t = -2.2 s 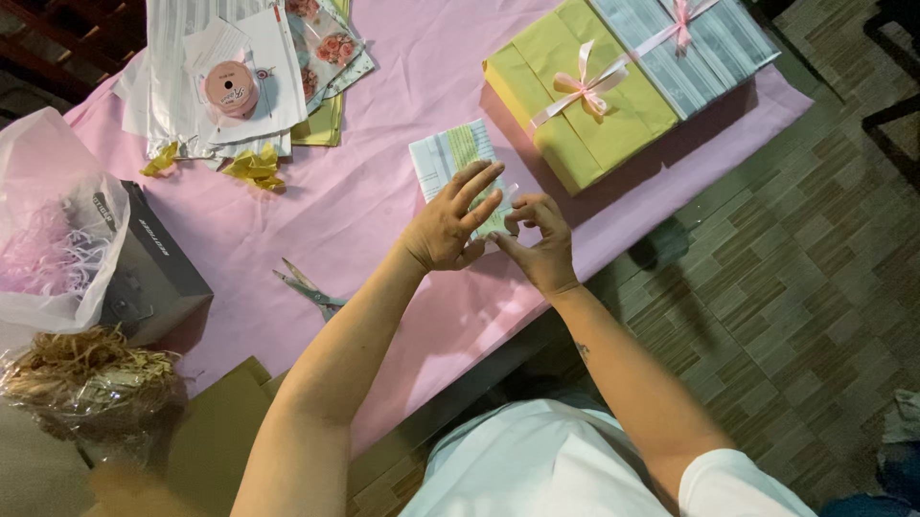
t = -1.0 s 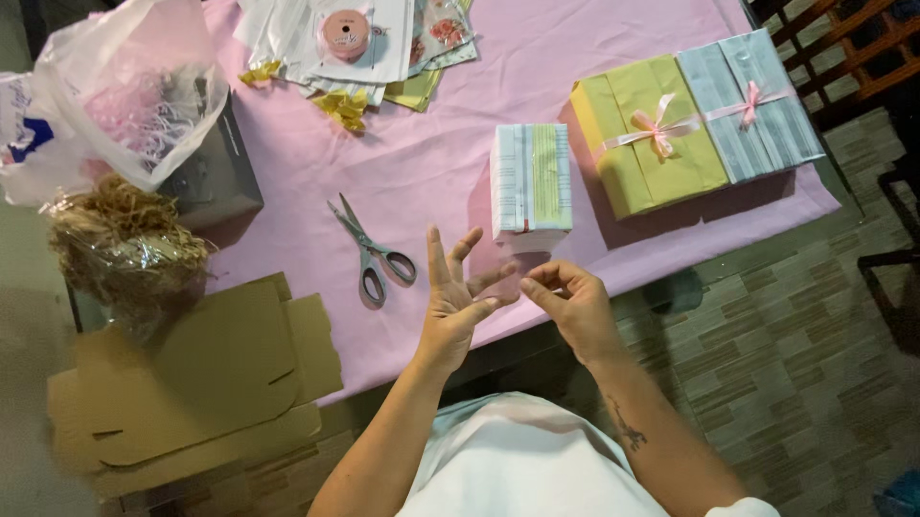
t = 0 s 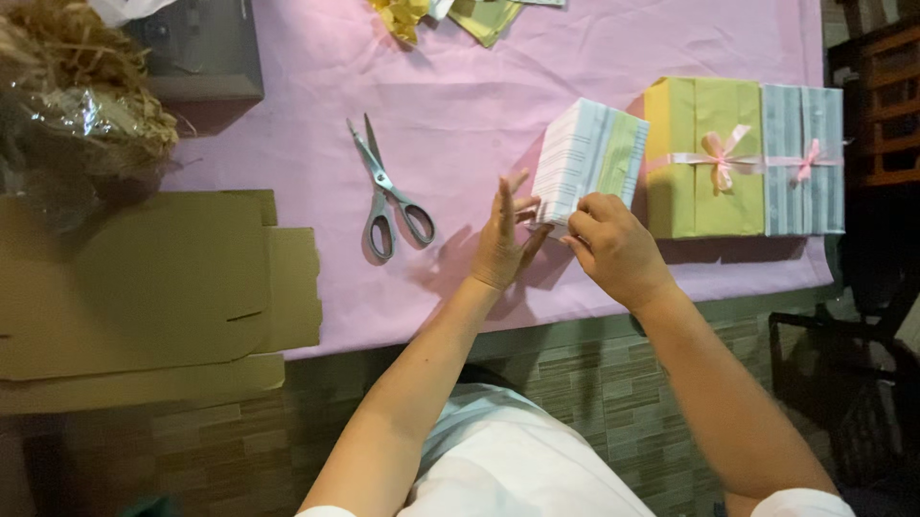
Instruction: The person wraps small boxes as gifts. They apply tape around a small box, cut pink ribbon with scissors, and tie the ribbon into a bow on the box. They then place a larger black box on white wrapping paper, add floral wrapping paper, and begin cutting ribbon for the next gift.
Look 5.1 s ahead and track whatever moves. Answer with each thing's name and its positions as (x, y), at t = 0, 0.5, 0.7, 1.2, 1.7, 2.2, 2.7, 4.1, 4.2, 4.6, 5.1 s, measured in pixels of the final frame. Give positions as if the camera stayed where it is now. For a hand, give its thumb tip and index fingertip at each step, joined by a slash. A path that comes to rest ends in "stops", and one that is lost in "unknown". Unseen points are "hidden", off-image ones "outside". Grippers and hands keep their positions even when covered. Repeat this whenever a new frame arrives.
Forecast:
small striped wrapped box: (589, 162) (586, 160) (588, 160) (589, 162) (596, 164) (612, 161) (607, 167) (620, 223) (618, 225) (611, 232) (611, 232)
left hand: (552, 227)/(500, 179) (546, 225)/(504, 177) (543, 238)/(504, 172) (552, 226)/(516, 175) (555, 232)/(514, 162) (571, 214)/(521, 137) (564, 213)/(522, 142) (620, 239)/(561, 138) (619, 245)/(558, 144) (601, 221)/(584, 134) (608, 211)/(623, 177)
right hand: (564, 242)/(573, 229) (565, 228)/(570, 224) (566, 226)/(576, 220) (561, 228)/(582, 211) (583, 198)/(594, 193) (582, 214)/(593, 211) (587, 247)/(579, 214) (675, 234)/(686, 238) (671, 232)/(683, 238) (731, 229)/(734, 228) (700, 207)/(692, 191)

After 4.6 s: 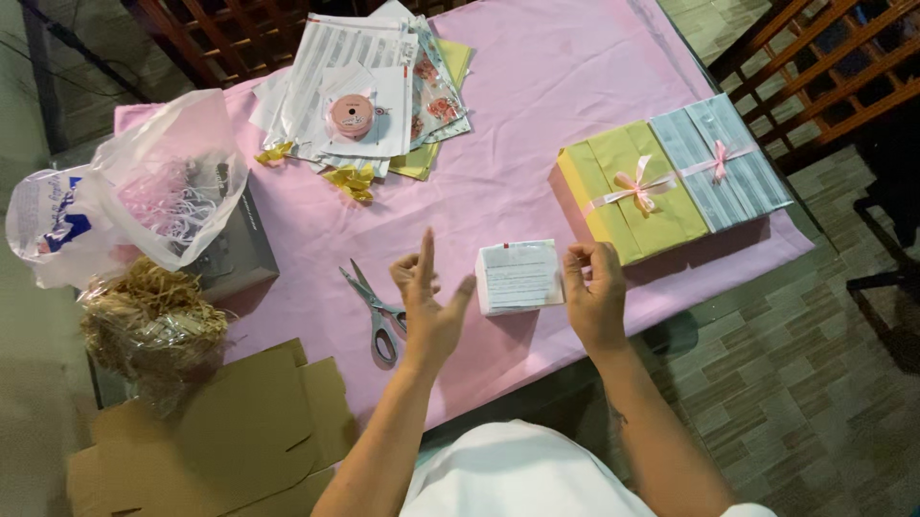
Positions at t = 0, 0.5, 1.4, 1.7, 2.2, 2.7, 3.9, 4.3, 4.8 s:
gray-handled scissors: (377, 309) (377, 309) (377, 309) (377, 309) (377, 309) (377, 309) (402, 352) (397, 351) (373, 333)
left hand: (473, 282)/(427, 230) (457, 277)/(461, 249) (335, 317)/(296, 276) (333, 340)/(325, 318) (309, 328)/(308, 313) (302, 322)/(295, 306) (289, 347)/(293, 305) (281, 341)/(281, 296) (328, 335)/(316, 271)
right hand: (566, 254)/(571, 252) (506, 253)/(500, 243) (397, 271)/(392, 267) (333, 295)/(339, 294) (318, 301)/(325, 301) (361, 318)/(371, 312) (414, 394)/(423, 371) (410, 385)/(423, 370) (393, 339)/(397, 327)

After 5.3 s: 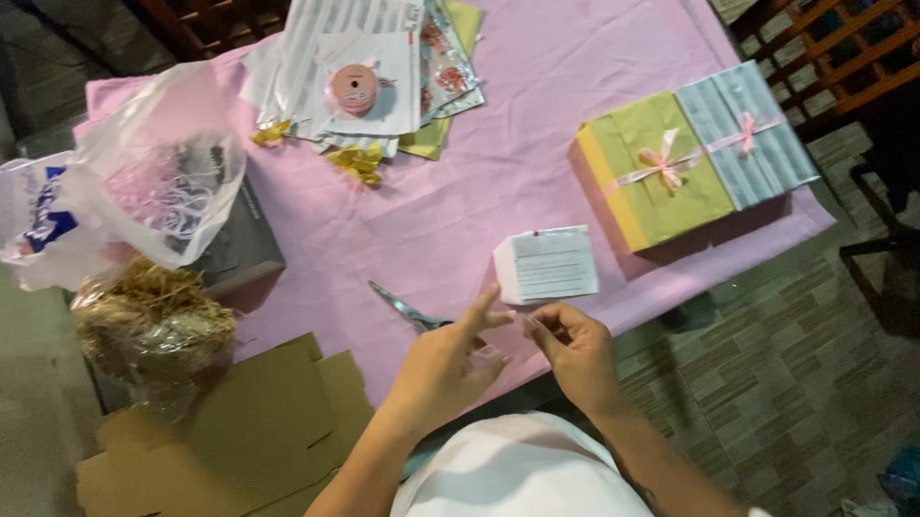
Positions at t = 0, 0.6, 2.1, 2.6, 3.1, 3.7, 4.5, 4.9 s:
small striped wrapped box: (548, 264) (542, 264) (552, 267) (552, 266) (552, 266) (526, 259) (518, 265) (525, 271)
left hand: (496, 365)/(491, 286) (527, 323)/(551, 287) (550, 334)/(572, 300) (510, 323)/(488, 264) (524, 338)/(506, 287) (512, 323)/(515, 290) (513, 321)/(530, 301) (520, 323)/(534, 318)
right hand: (530, 324)/(528, 325) (576, 289)/(585, 301) (575, 304)/(598, 296) (547, 330)/(552, 302) (551, 326)/(554, 320) (532, 298)/(534, 290) (529, 293)/(528, 278) (530, 283)/(535, 259)

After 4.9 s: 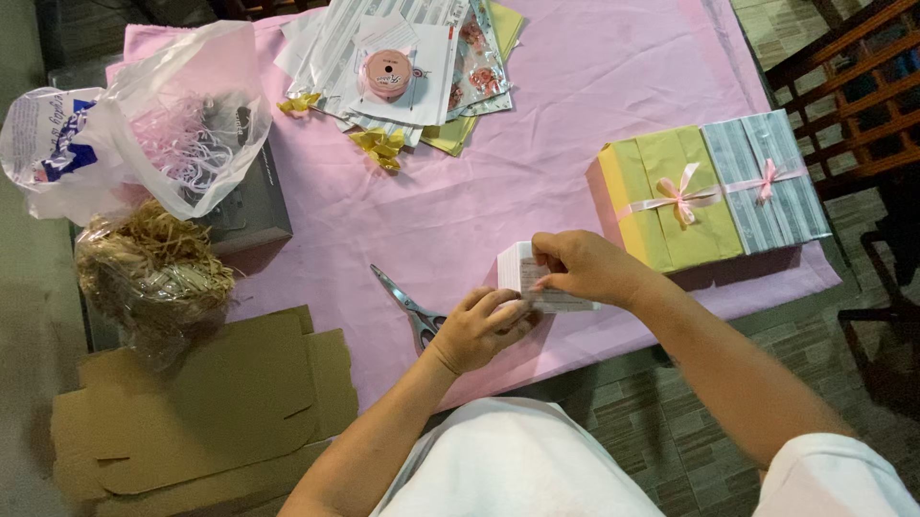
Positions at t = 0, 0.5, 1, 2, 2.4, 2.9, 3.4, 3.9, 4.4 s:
small striped wrapped box: (535, 274) (535, 275) (538, 288) (550, 275) (557, 272) (542, 280) stops
gray-handled scissors: (411, 307) (411, 307) (411, 329) (409, 310) stops
roll of clear tape: (684, 351) (684, 351) (684, 351) (684, 351) (684, 351) (684, 351) (696, 386) (737, 419) (609, 424)
left hand: (521, 326)/(535, 322) (515, 330)/(529, 325) (376, 287)/(379, 268) (519, 278)/(517, 249) (527, 271)/(514, 238) (702, 412)/(729, 399) (737, 425)/(743, 412) (768, 398)/(752, 366) (644, 437)/(650, 428)
right hand: (538, 287)/(546, 264) (550, 297)/(543, 263) (413, 347)/(418, 336) (590, 293)/(592, 270) (602, 298)/(606, 277) (738, 366)/(753, 346) (741, 363)/(731, 369) (806, 401)/(789, 410) (646, 435)/(652, 377)

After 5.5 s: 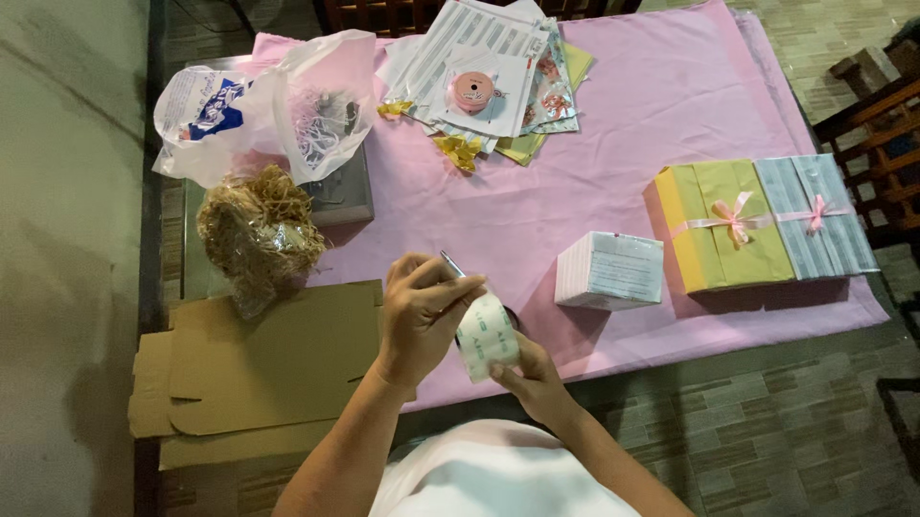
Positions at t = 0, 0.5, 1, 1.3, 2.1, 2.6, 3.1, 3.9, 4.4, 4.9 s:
gray-handled scissors: (456, 270) (456, 270) (471, 294) (504, 321) (539, 311) (536, 309) (584, 307) (503, 307) stops
roll of clear tape: (487, 339) (465, 327) (467, 340) (461, 341) (460, 334) (460, 337) (466, 338) (541, 373) (732, 408) (730, 436)
left hand: (481, 295)/(484, 281) (464, 316)/(469, 302) (469, 317)/(473, 304) (453, 289)/(464, 294) (440, 282)/(467, 298) (460, 304)/(469, 303) (451, 322)/(464, 273) (603, 375)/(632, 282) (791, 400)/(829, 329) (813, 412)/(831, 345)
right hand: (489, 370)/(481, 357) (473, 349)/(469, 327) (489, 330)/(496, 321) (507, 344)/(515, 343) (561, 350)/(571, 303) (554, 328)/(572, 312) (609, 348)/(632, 311) (598, 377)/(596, 365) (809, 403)/(799, 403) (807, 418)/(802, 417)

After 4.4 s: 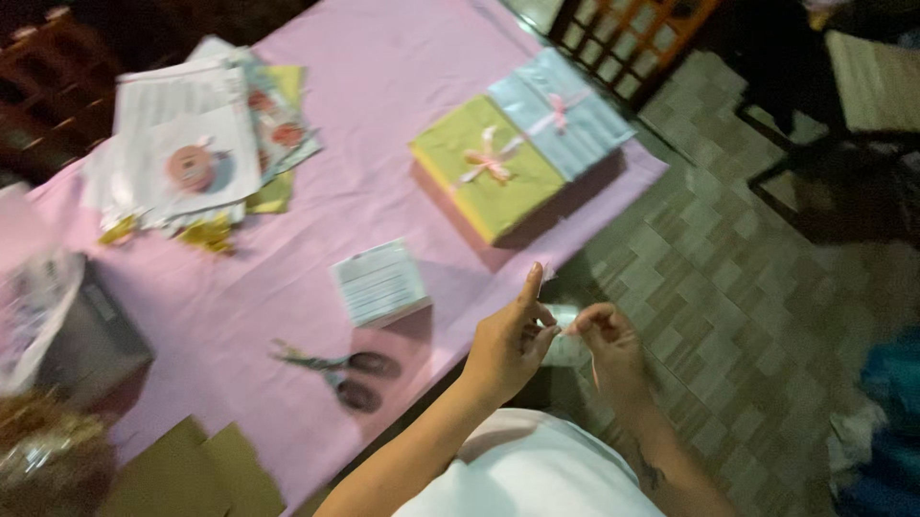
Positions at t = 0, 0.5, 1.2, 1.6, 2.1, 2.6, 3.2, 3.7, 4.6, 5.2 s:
gray-handled scissors: (338, 371) (338, 371) (338, 371) (338, 371) (338, 371) (338, 371) (317, 373) (338, 412) (334, 417) (312, 416)
roll of clear tape: (563, 337) (595, 348) (585, 308) (577, 297) stops
left hand: (553, 335)/(535, 263) (611, 310)/(590, 247) (591, 271)/(592, 224) (594, 273)/(591, 213) (539, 307)/(537, 280) (351, 383)/(342, 351) (243, 433)/(222, 406) (210, 432)/(178, 382) (214, 430)/(201, 378) (178, 424)/(142, 381)
right hand: (581, 320)/(578, 322) (624, 308)/(621, 308) (596, 273)/(599, 277) (600, 273)/(605, 266) (620, 272)/(630, 266) (390, 381)/(393, 365) (329, 403)/(342, 383) (327, 464)/(340, 438) (337, 456)/(344, 438) (325, 446)/(326, 419)

